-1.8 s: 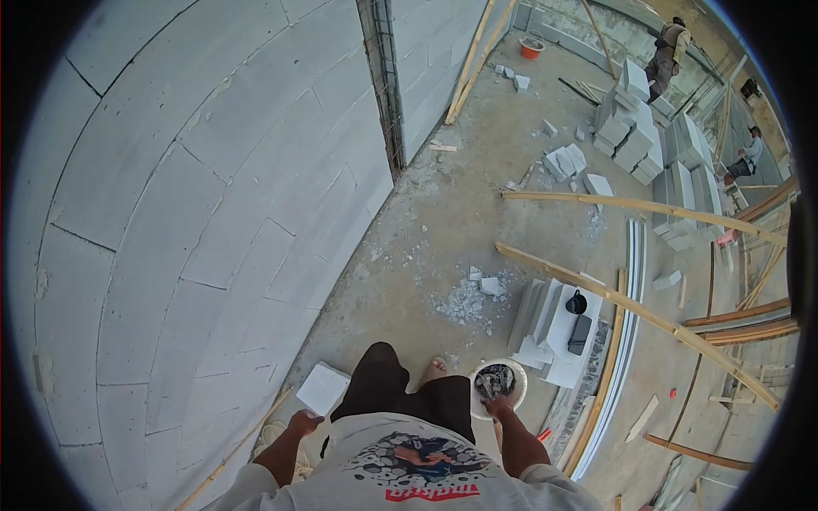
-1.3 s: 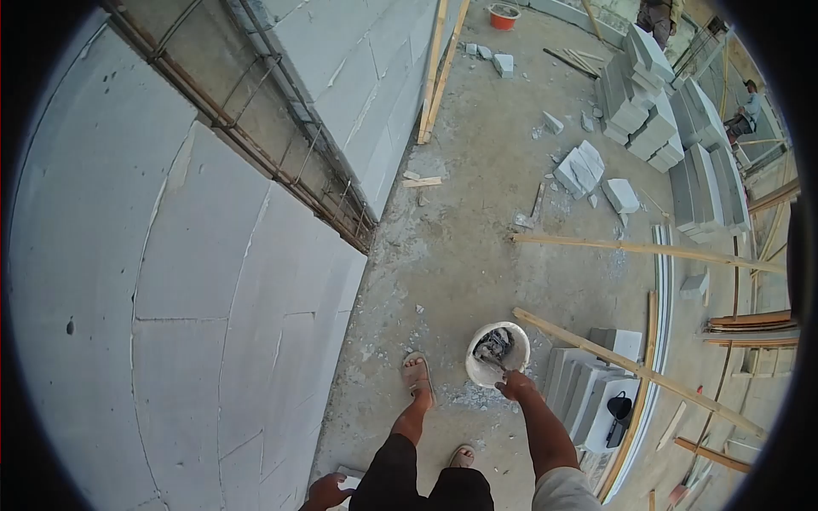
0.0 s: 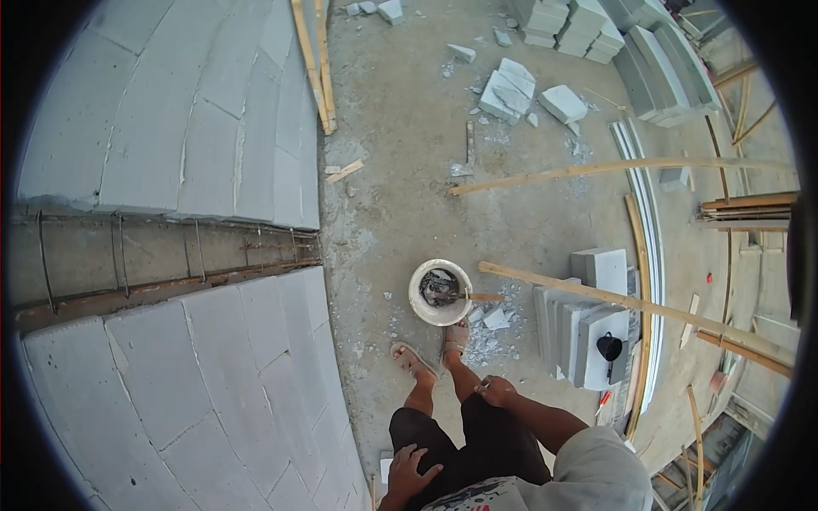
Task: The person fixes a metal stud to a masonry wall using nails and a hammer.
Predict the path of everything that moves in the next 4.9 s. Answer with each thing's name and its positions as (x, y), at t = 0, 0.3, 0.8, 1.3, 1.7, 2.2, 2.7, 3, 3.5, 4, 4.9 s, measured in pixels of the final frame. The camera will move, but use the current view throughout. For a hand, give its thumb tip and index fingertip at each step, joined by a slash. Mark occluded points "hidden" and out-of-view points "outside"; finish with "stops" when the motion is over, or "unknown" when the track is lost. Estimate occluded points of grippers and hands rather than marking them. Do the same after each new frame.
black mug: (610, 346) (610, 346) (610, 346) (610, 346) (610, 346) (610, 346) (610, 346) (605, 349) (640, 392) (685, 435) hidden
left hand: (439, 466)/(423, 450) (436, 461)/(431, 444) (426, 490)/(420, 479) (429, 483)/(419, 474) (532, 496)/(527, 485) (563, 485)/(560, 472) (586, 379)/(603, 350) (591, 359)/(617, 337) (631, 403)/(646, 378) (682, 452)/(699, 417) (546, 426)/(527, 422)
right hand: (477, 387)/(485, 385) (491, 388)/(496, 385) (516, 457)/(516, 455) (534, 488)/(534, 484) (525, 504)/(523, 502) outside/(542, 510) (559, 510)/(552, 510) (574, 496)/(567, 495) (615, 447)/(626, 439) (666, 439)/(691, 426) unknown

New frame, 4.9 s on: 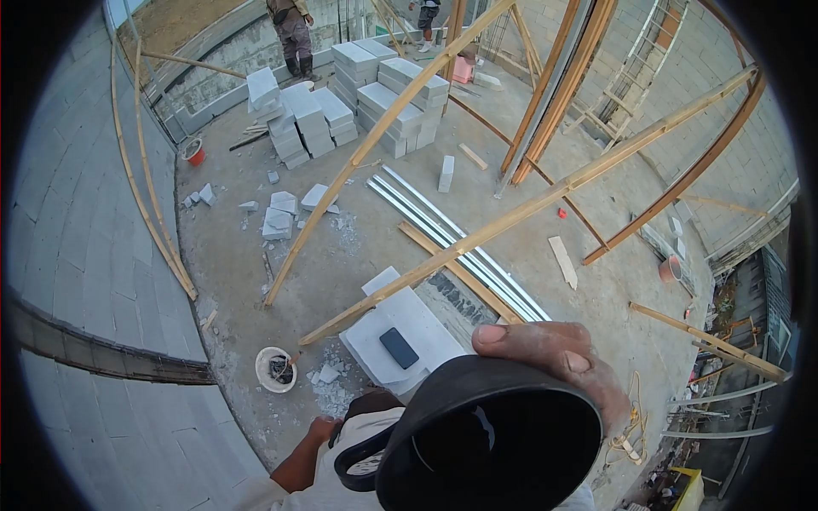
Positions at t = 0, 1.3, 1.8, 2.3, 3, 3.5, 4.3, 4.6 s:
black mug: (488, 437) (530, 430) (574, 391) (593, 310) (387, 326) (369, 352) stops
left hand: (343, 420)/(334, 424) (347, 400)/(335, 396) (348, 398)/(336, 394) (347, 402)/(334, 396) (335, 424)/(326, 423) (307, 456)/(300, 459) (325, 423)/(318, 418) (351, 447)/(346, 432)
right hand: (454, 419)/(539, 339) (518, 407)/(583, 330) (553, 428)/(655, 328) (584, 420)/(704, 300) (376, 344)/(400, 306) (371, 363)/(375, 341) (421, 410)/(444, 400) (438, 453)/(454, 451)

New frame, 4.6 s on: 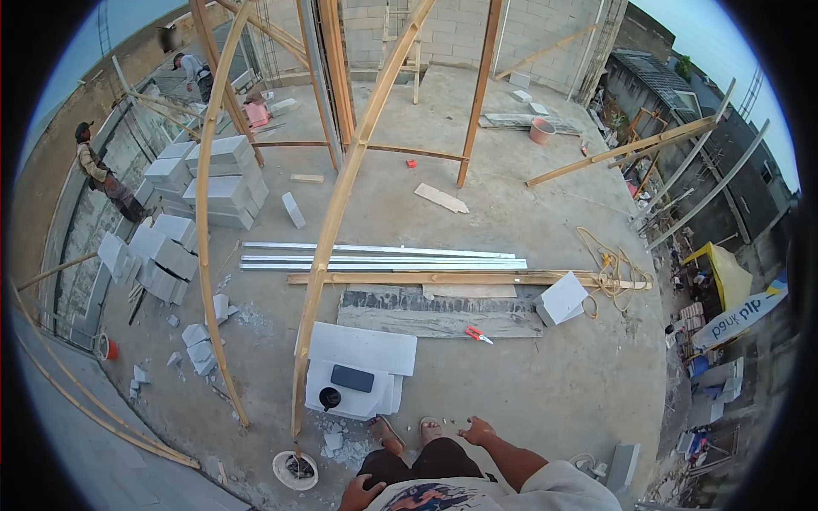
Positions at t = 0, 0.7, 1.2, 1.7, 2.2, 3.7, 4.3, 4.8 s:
left hand: (381, 486)/(369, 477) (375, 503)/(371, 496) outside outside (209, 496)/(220, 496) (122, 418)/(126, 421) (93, 374)/(95, 376) (81, 335)/(83, 338)
right hand: (457, 434)/(471, 421) (518, 318)/(541, 303) (249, 346)/(265, 312) (133, 408)/(125, 373) (113, 337)/(114, 305) (73, 238)/(77, 219) (104, 288)/(111, 282) (109, 302)/(112, 305)

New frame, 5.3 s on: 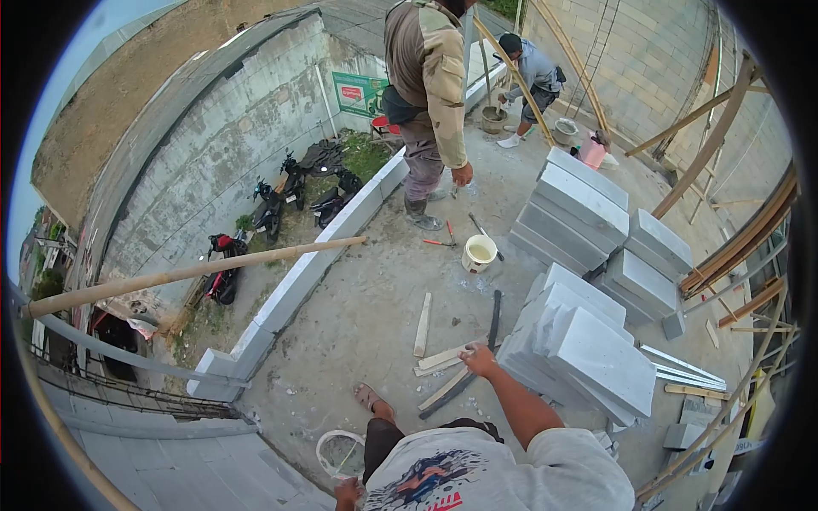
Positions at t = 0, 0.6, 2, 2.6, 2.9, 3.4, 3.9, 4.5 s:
left hand: (359, 480)/(357, 479) (276, 376)/(278, 380) (322, 245)/(320, 250) (345, 234)/(344, 237) (341, 241)/(340, 244) (336, 253)/(340, 252) (336, 254)/(333, 258) (337, 260)/(333, 266)
right hand: (458, 358)/(467, 354) (414, 352)/(425, 356) (406, 328)/(407, 342) (408, 415)/(397, 422) (387, 392)/(377, 401) (480, 331)/(483, 345) (492, 358)/(502, 377) (671, 433)/(668, 445)

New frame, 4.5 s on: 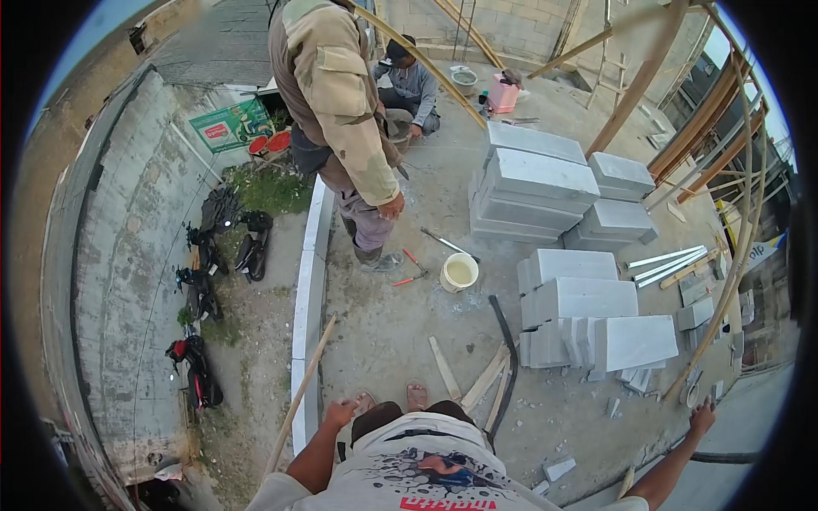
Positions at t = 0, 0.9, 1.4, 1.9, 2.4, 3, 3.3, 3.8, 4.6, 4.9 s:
left hand: (357, 403)/(353, 405) (347, 448)/(346, 450) (333, 454)/(344, 459) (331, 456)/(343, 462) (335, 454)/(342, 456) (331, 456)/(343, 460) (328, 455)/(341, 460) (335, 455)/(333, 455) (303, 451)/(314, 448) (308, 449)/(321, 444)
right hand: (710, 395)/(709, 399) (491, 337)/(493, 330) (373, 364)/(379, 350) (360, 364)/(368, 353) (339, 349)/(346, 340) (329, 338)/(335, 328) (275, 318)/(272, 298) (260, 348)/(260, 330) (327, 372)/(341, 360) (332, 362)/(347, 352)

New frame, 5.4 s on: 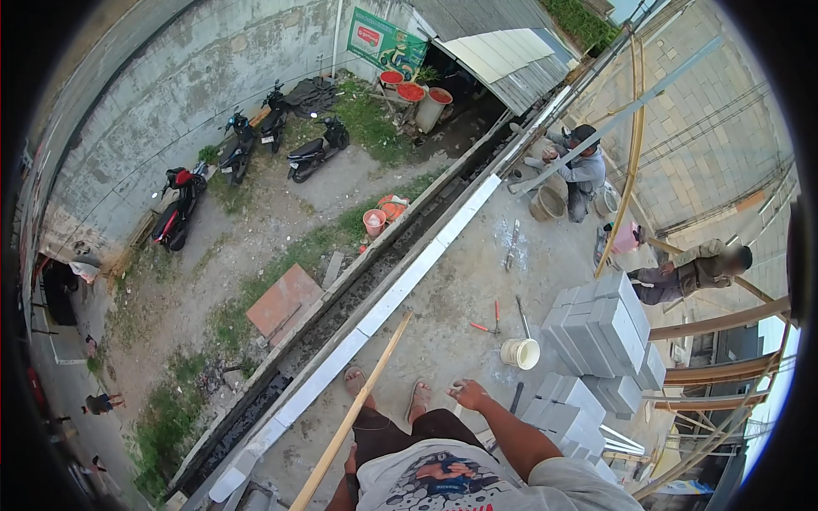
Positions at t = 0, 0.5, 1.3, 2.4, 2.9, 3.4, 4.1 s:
left hand: (352, 443)/(363, 445) (353, 441)/(361, 446) (338, 430)/(340, 439) (440, 385)/(425, 383) (484, 365)/(473, 360) (520, 399)/(514, 393) outside
right hand: (446, 390)/(453, 387) (443, 392)/(450, 387) (486, 341)/(502, 331) (682, 490)/(674, 499) (412, 488)/(400, 494) (426, 504)/(421, 504) outside

